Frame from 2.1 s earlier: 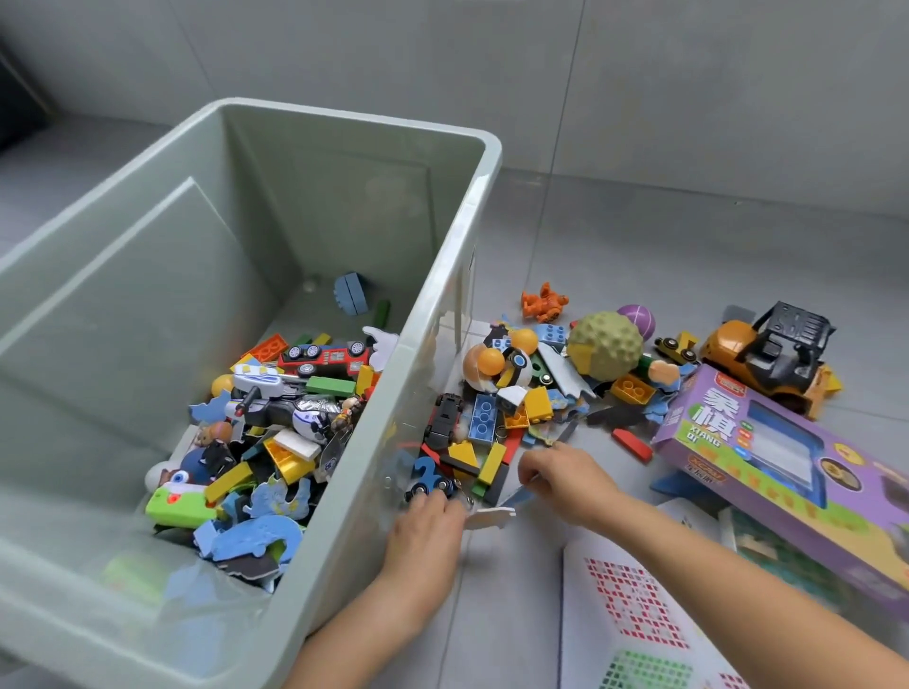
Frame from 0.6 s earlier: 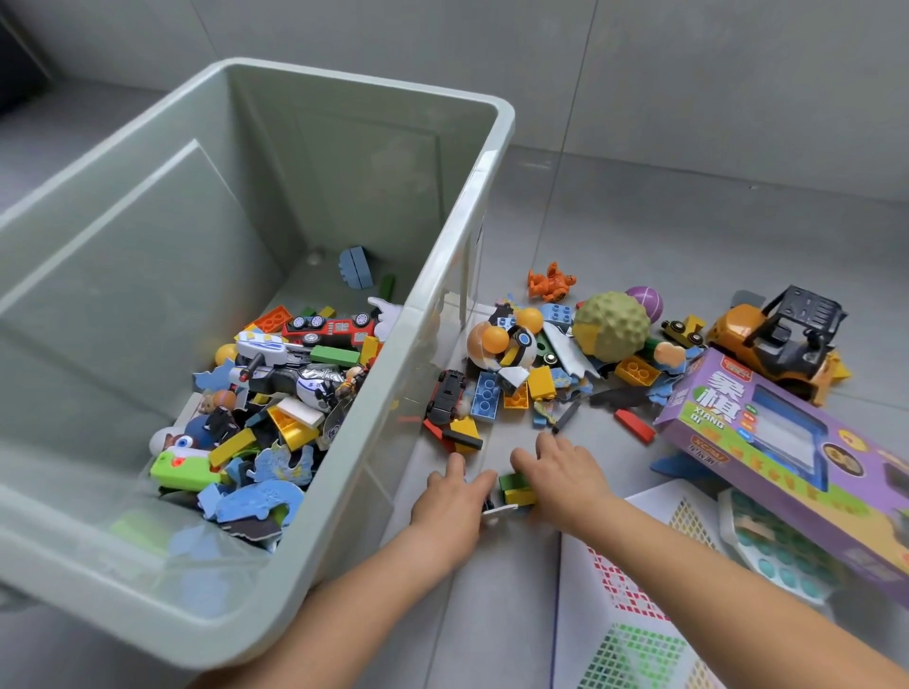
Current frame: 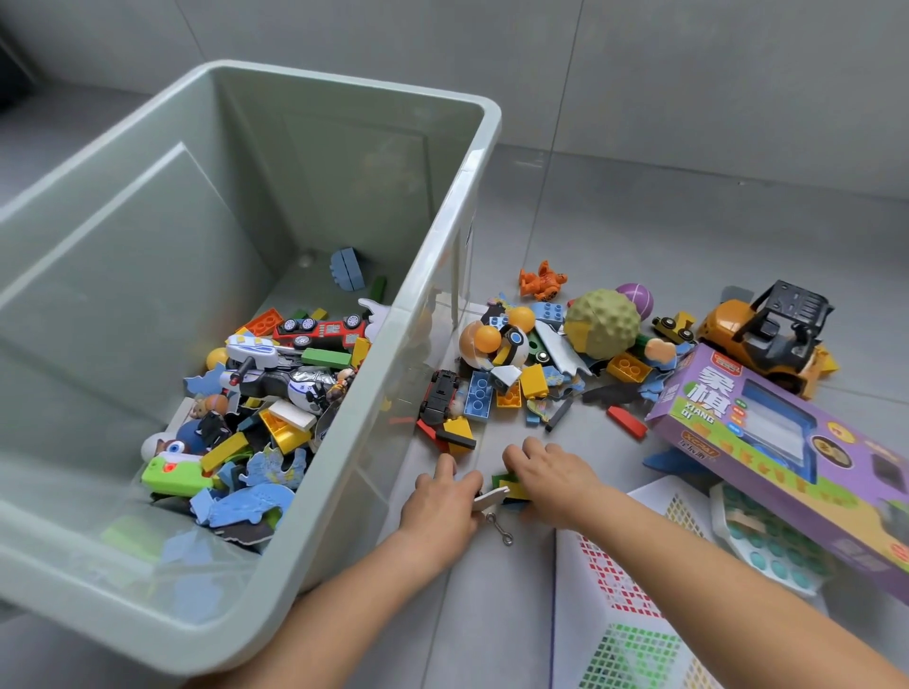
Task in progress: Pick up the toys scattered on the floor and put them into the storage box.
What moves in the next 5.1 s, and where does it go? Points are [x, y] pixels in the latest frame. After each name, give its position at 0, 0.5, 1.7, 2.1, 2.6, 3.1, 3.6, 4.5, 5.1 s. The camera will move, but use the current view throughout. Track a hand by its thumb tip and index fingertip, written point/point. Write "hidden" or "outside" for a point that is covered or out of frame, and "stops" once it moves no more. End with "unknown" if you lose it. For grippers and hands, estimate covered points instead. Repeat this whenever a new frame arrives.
black toy car: [439, 396] [439, 396] [439, 396] [439, 396] [439, 396] [439, 396] [439, 396] [490, 500] [497, 505]
long blue building brick: [479, 395] [479, 395] [479, 395] [479, 395] [479, 395] [479, 395] [479, 395] [525, 466] [518, 458]
blue toy car with flat cutout: [484, 500] [480, 499] [526, 485] [502, 266] [356, 400] [275, 474] stops
handful of colored dominoes: [511, 487] [512, 494] [573, 423] [477, 99] [332, 378] hidden hidden hidden hidden
metal ring puzzle: [501, 531] [501, 531] [501, 531] [501, 531] [501, 531] hidden hidden [462, 497] hidden
left hand: [478, 509]/[471, 491] [481, 529]/[502, 512] [540, 500]/[535, 500] [498, 299]/[469, 311] [294, 358]/[274, 302] [422, 575]/[432, 533] [423, 549]/[430, 538] [464, 495]/[457, 503] [487, 531]/[486, 463]
right hand: [524, 503]/[514, 458] [530, 495]/[514, 468] [556, 405]/[558, 418] [440, 82]/[435, 145] [288, 320]/[286, 256] [536, 384]/[544, 362] [484, 455]/[482, 413] [543, 537]/[486, 511] [503, 534]/[493, 455]

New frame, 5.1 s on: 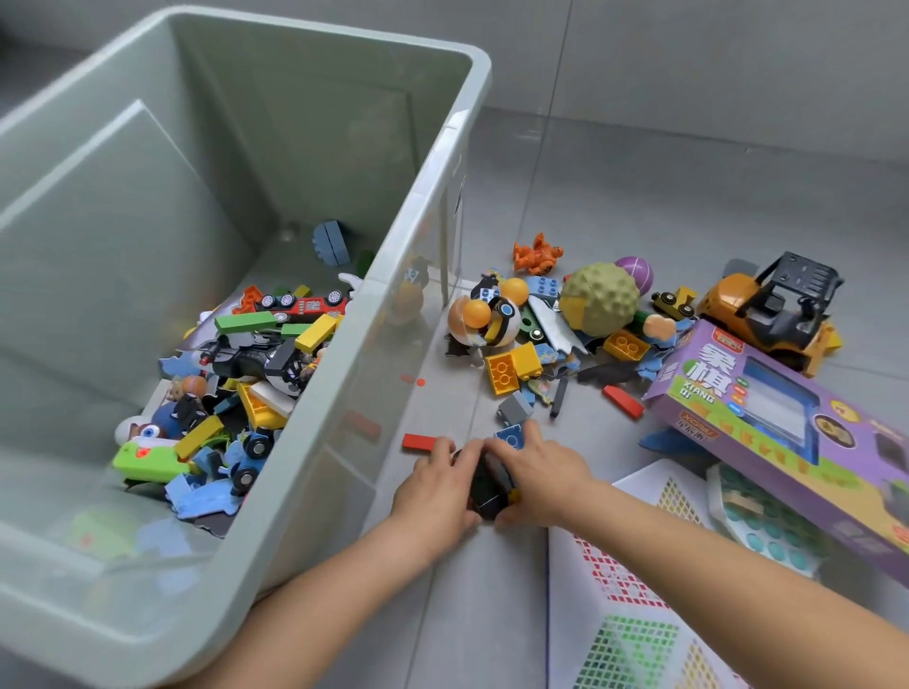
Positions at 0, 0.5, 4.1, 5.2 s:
red domino block: [419, 443] [419, 443] [419, 443] [509, 481]
long blue building brick: [510, 439] [507, 455] [220, 401] [220, 401]
left hand: [477, 513]/[476, 444] [484, 498]/[471, 464] [472, 513]/[470, 447] [522, 482]/[509, 482]
right hand: [494, 517]/[484, 436] [502, 495]/[481, 449] [792, 605]/[772, 527] [724, 583]/[739, 542]

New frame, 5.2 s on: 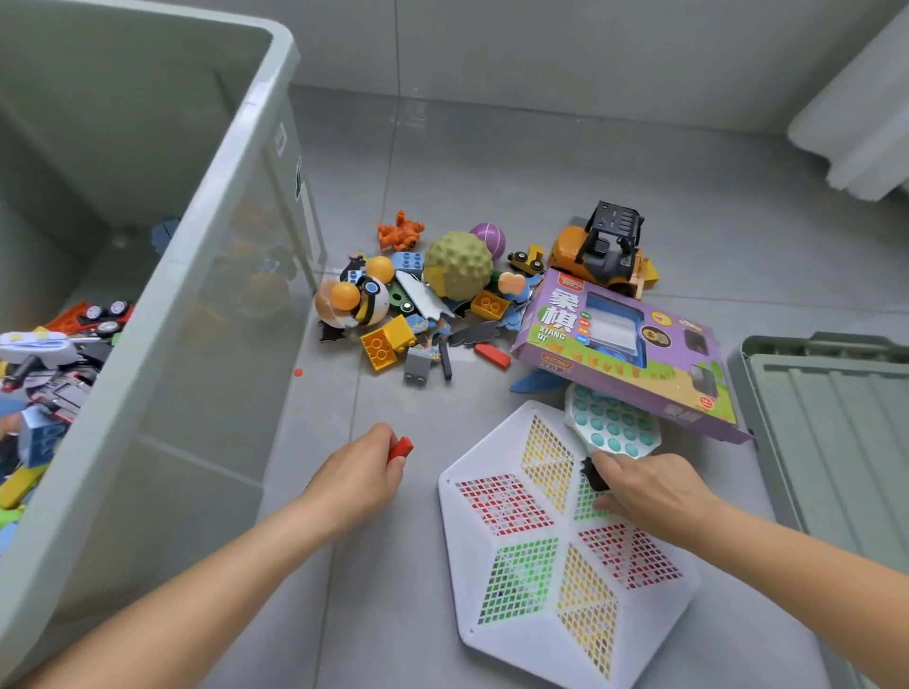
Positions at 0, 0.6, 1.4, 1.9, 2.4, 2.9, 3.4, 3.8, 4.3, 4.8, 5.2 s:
white and orange capsule ball: [352, 301] [352, 301] [352, 301] [352, 301] [352, 301] [352, 301] [352, 301] [352, 301] [352, 301] [369, 350] [375, 445]
small green toy car: [401, 298] [401, 298] [401, 298] [401, 298] [401, 298] hidden hidden hidden hidden [399, 326] [407, 408]
red domino block: [401, 449] [439, 295] outside stops
yellow building bricks: [388, 342] [388, 342] [388, 342] [387, 346] [391, 405] [126, 210] [79, 297] [58, 338] stops
grey brick with puzzle pieces: [418, 365] [418, 365] [418, 365] [417, 383] [417, 399] [330, 188] [191, 319] [106, 399] stops
blue domino block: hidden hidden hidden hidden [382, 463] [382, 463] [382, 463] [364, 401] [342, 328] [359, 357] [345, 419]
white domino block: hidden hidden hidden hidden hidden [383, 418] [383, 418] [383, 418] [362, 310] [370, 380] [401, 411]
left hand: [404, 445]/[393, 448] [387, 307]/[402, 254] [456, 494]/[437, 419] [399, 369]/[355, 324] [385, 419]/[393, 409] [134, 155]/[83, 126] [44, 278]/outside [395, 473]/[372, 441] [349, 328]/[340, 328] [365, 355]/[351, 355] [351, 423]/[342, 425]
right hand: [585, 489]/[594, 454] [342, 274]/[352, 311] [416, 380]/[422, 324] [403, 379]/[400, 313] [402, 410]/[391, 385] [227, 221]/[215, 171] [34, 244]/[32, 136] [435, 392]/[415, 365] [385, 333]/[393, 329] [379, 396]/[384, 388] [411, 429]/[413, 419]

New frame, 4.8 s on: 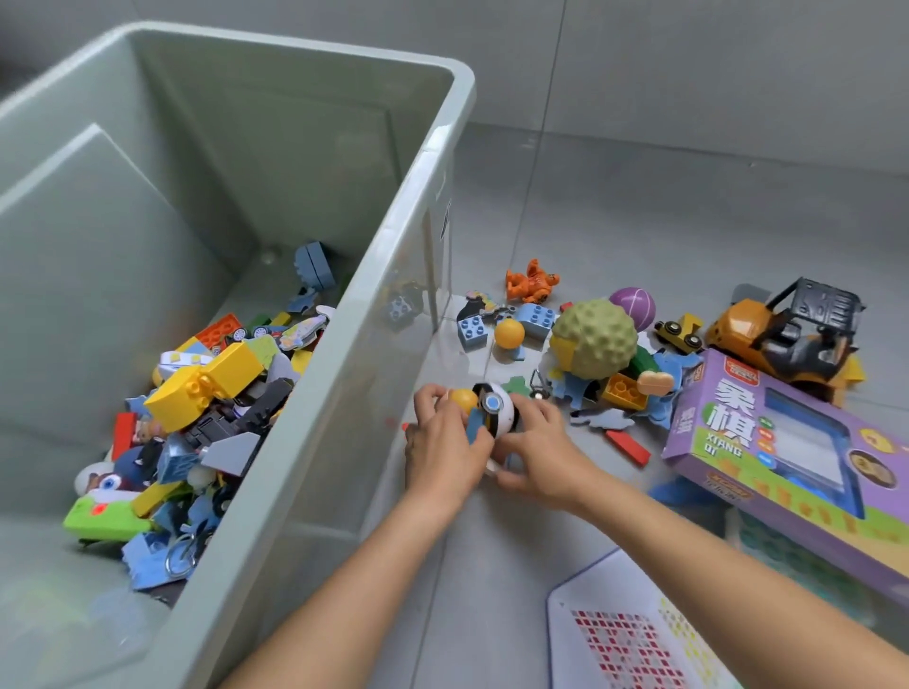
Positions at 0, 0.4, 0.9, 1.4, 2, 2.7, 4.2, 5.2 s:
white and orange capsule ball: [483, 411] [480, 528] [478, 555] [552, 522] [313, 512] [123, 503] stops
small green toy car: [518, 389] [521, 496] [490, 528] [473, 552] [424, 619] [487, 532] [477, 602] [465, 371]
blue domino block: [474, 423] [453, 499] [458, 513] [504, 504] hidden hidden hidden hidden
white domino block: [493, 467] [529, 522] [493, 517] [566, 479] [231, 454] hidden hidden hidden
long grey-blue fish cutout: [514, 617] [514, 617] [514, 617] [514, 617] [514, 617] [509, 612] [171, 507] hidden
small black cutout: hidden hidden hidden hidden [334, 651] [438, 560] hidden hidden
left hand: [482, 424]/[467, 420] [460, 507]/[451, 507] [472, 520]/[457, 511] [573, 542]/[530, 496] [169, 411]/[155, 326] [433, 573]/[435, 544] [37, 289]/[22, 213] [444, 447]/[399, 344]
right hand: [490, 472]/[495, 460] [528, 530]/[530, 515] [497, 529]/[490, 512] [555, 481]/[511, 477] [245, 359]/[210, 255] [478, 593]/[480, 496] [261, 293]/[245, 203] [431, 468]/[471, 311]

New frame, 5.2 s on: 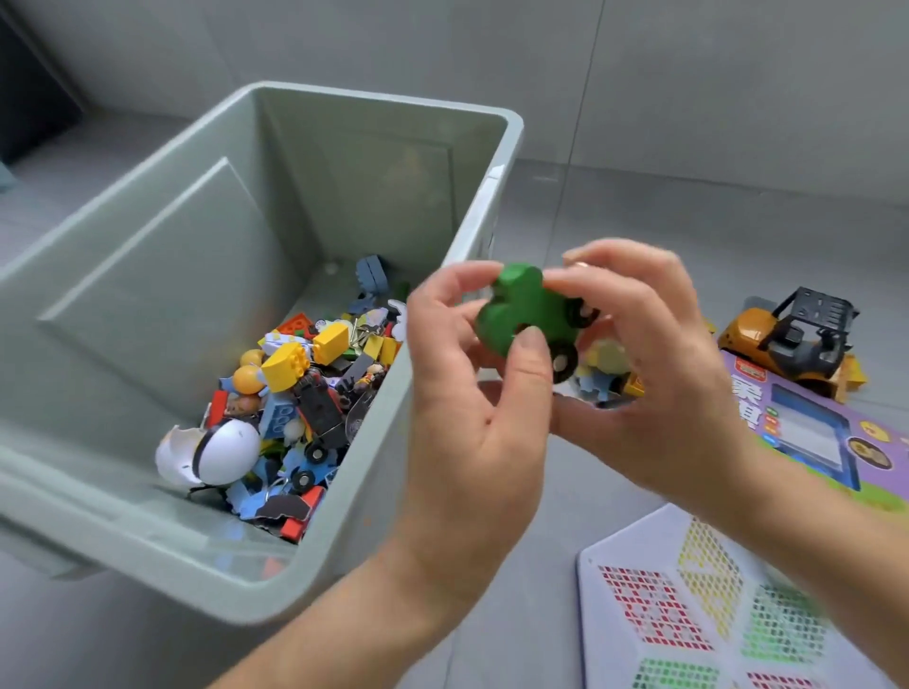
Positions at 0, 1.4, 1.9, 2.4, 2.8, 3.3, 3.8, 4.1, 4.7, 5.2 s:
purple chess game box: [812, 433] [762, 404] [301, 228] [255, 330] stops
white hexagonal checkers board: [710, 625] [710, 625] [710, 625] [710, 625] [710, 625] [710, 625] [710, 625] [710, 625] [762, 575] [343, 164]
teal octagonal pop-it toy: [800, 535] [800, 535] [800, 535] [800, 535] [791, 542] [605, 394] [315, 416] stops
small green toy car: [530, 320] [349, 288] [349, 288] hidden hidden hidden hidden hidden hidden hidden
small blue square brick: hidden hidden hidden [798, 494] [787, 491] [621, 369] [384, 452] [272, 491] stops
left hand: [536, 332]/[522, 265] [653, 384]/[513, 247] [143, 228]/[133, 213] [554, 315]/[567, 231] [698, 582]/[659, 489] [692, 395]/[656, 339] [320, 289]/[245, 210] [623, 575]/[614, 500] [687, 582]/[621, 535] [166, 129]/[188, 151]
right hand: [512, 374]/[544, 268] [821, 521]/[757, 452] [630, 326]/[642, 231] [812, 602]/[841, 532] [742, 508]/[789, 449] [622, 455]/[614, 347] [403, 312]/[418, 218] [766, 510]/[792, 489] unknown

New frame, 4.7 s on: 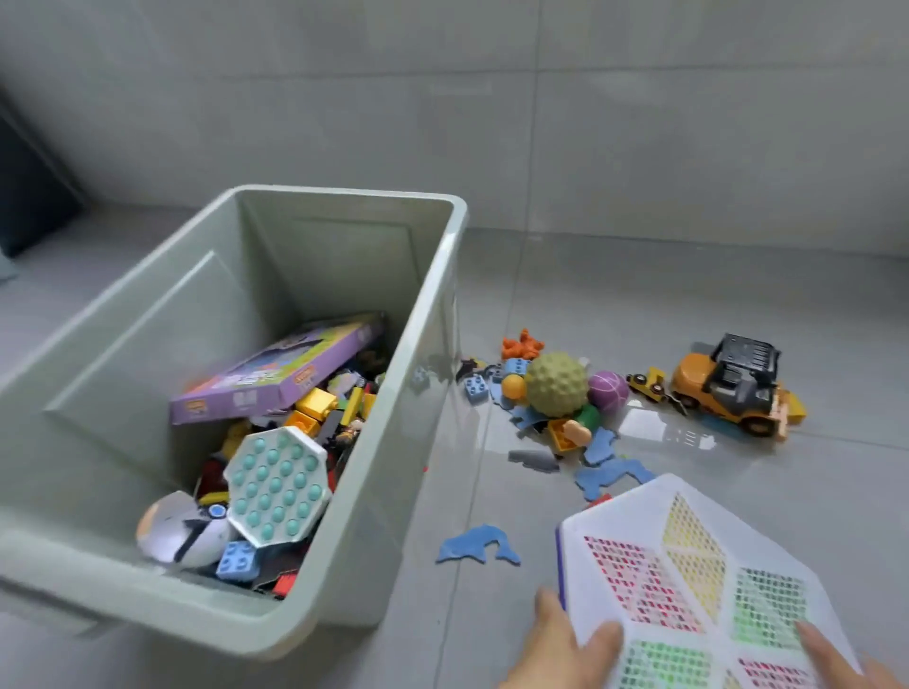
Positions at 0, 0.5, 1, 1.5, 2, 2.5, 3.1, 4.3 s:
white hexagonal checkers board: [703, 611] [312, 257] [333, 347] stops
green bumpy ball: [555, 384] [555, 384] [555, 384] [555, 384] [545, 397] [416, 241] [325, 274] [325, 274]
blue dolphin cutout: [479, 544] [479, 544] [479, 544] [479, 544] [479, 544] [479, 544] [479, 544] [530, 465]
left hand: [626, 622]/[571, 581] [154, 250]/[172, 264] [369, 423]/[364, 361] [436, 394]/[440, 333] [460, 341]/[459, 315] [452, 276]/[378, 238] [556, 438]/[515, 403] [518, 473]/[517, 456]

